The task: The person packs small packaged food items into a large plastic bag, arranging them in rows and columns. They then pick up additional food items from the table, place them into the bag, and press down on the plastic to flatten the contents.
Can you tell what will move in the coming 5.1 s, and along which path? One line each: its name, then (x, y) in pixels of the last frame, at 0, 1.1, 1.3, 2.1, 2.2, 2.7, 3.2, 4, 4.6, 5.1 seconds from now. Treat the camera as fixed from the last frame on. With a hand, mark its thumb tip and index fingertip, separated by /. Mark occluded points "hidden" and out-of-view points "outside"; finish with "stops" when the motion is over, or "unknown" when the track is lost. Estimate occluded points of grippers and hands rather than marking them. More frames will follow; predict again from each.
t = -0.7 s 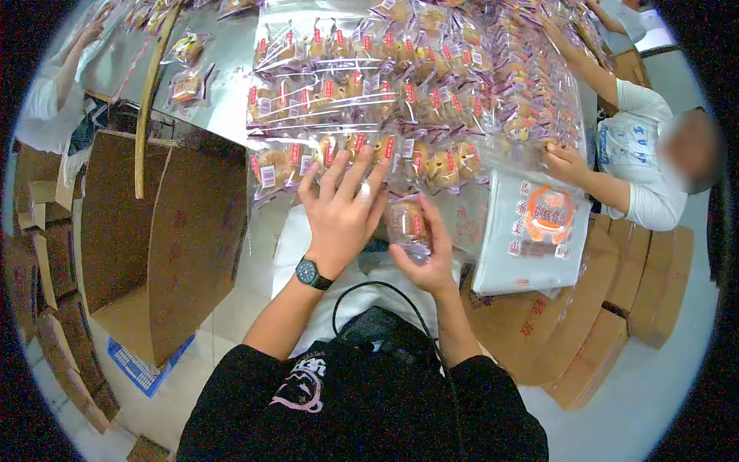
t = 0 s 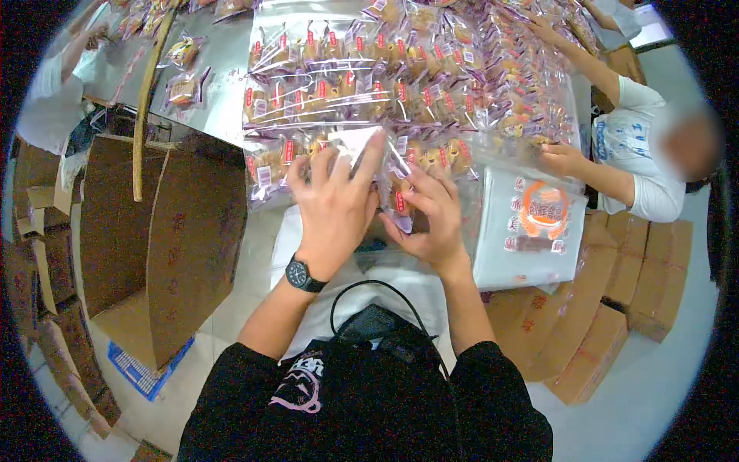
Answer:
small purple-edged wrapped pastry: (397, 194) (383, 168) (381, 164) hidden hidden hidden hidden hidden hidden hidden
large clear plastic bag with rows of pastries: (346, 102) (358, 98) (361, 98) (362, 96) (361, 96) (355, 93) (343, 95) (341, 99) (344, 105) (351, 101)
left hand: (371, 192)/(380, 147) (366, 183)/(376, 138) (362, 173)/(372, 141) (370, 169)/(366, 142) (366, 177)/(363, 145) (368, 176)/(363, 137) (268, 229)/(258, 211) (260, 240)/(257, 221) (319, 216)/(313, 185) (311, 184)/(312, 145)
right hand: (385, 215)/(405, 190) (377, 179)/(398, 144) (381, 180)/(400, 147) (382, 168)/(394, 137) (380, 169)/(392, 138) (392, 173)/(393, 140) (291, 226)/(270, 197) (273, 167)/(263, 152) (336, 178)/(336, 154) (365, 177)/(349, 159)

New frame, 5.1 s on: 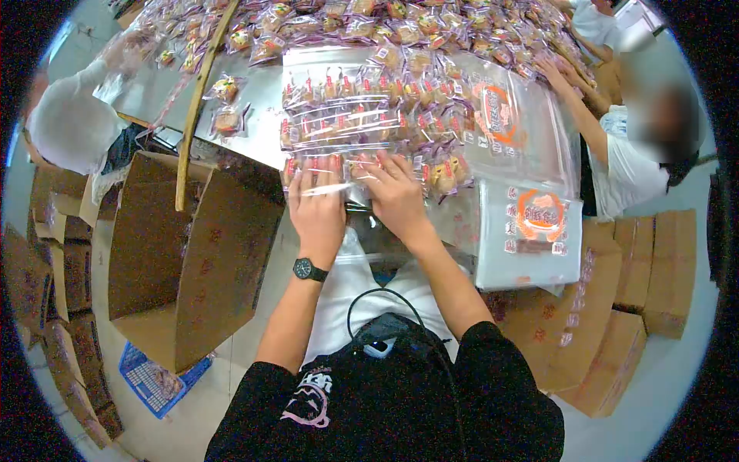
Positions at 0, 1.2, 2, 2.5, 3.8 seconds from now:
left hand: (334, 193)/(335, 159) (416, 188)/(427, 164) (405, 179)/(420, 155) (351, 234)/(346, 219) (350, 191)/(348, 164)
right hand: (377, 187)/(364, 171) (436, 188)/(438, 163) (425, 217)/(426, 190) (412, 212)/(427, 181) (390, 180)/(376, 145)

